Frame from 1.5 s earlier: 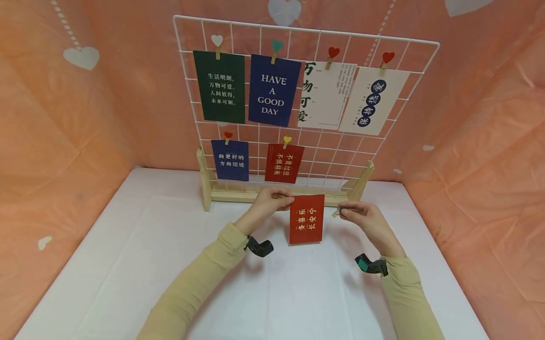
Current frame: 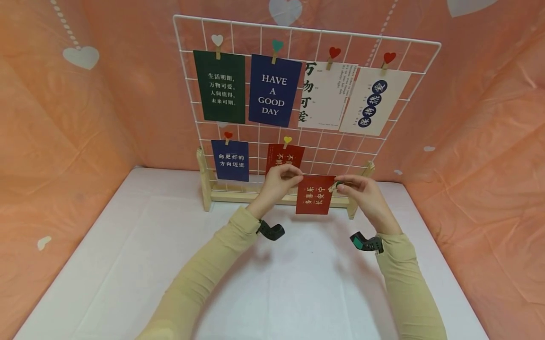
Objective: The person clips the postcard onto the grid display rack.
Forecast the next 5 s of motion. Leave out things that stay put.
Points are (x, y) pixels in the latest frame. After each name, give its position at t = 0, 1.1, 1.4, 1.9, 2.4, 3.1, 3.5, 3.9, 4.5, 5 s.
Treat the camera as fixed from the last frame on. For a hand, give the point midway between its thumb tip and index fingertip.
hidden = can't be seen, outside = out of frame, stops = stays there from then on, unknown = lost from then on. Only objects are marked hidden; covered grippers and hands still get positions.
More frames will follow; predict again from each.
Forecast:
red postcard with Chinese text: (314, 195) (320, 176) (320, 172) (320, 170) stops
wooden clip with dark green heart: (335, 186) (336, 164) (337, 159) (337, 153) (337, 150) (335, 149) (334, 148) (332, 149) stops
left hand: (300, 176) (306, 157) (307, 153) (309, 151) (309, 150) stops
right hand: (334, 183) (337, 161) (338, 156) (338, 152) (339, 148) (336, 145) (335, 145) (332, 144) stops

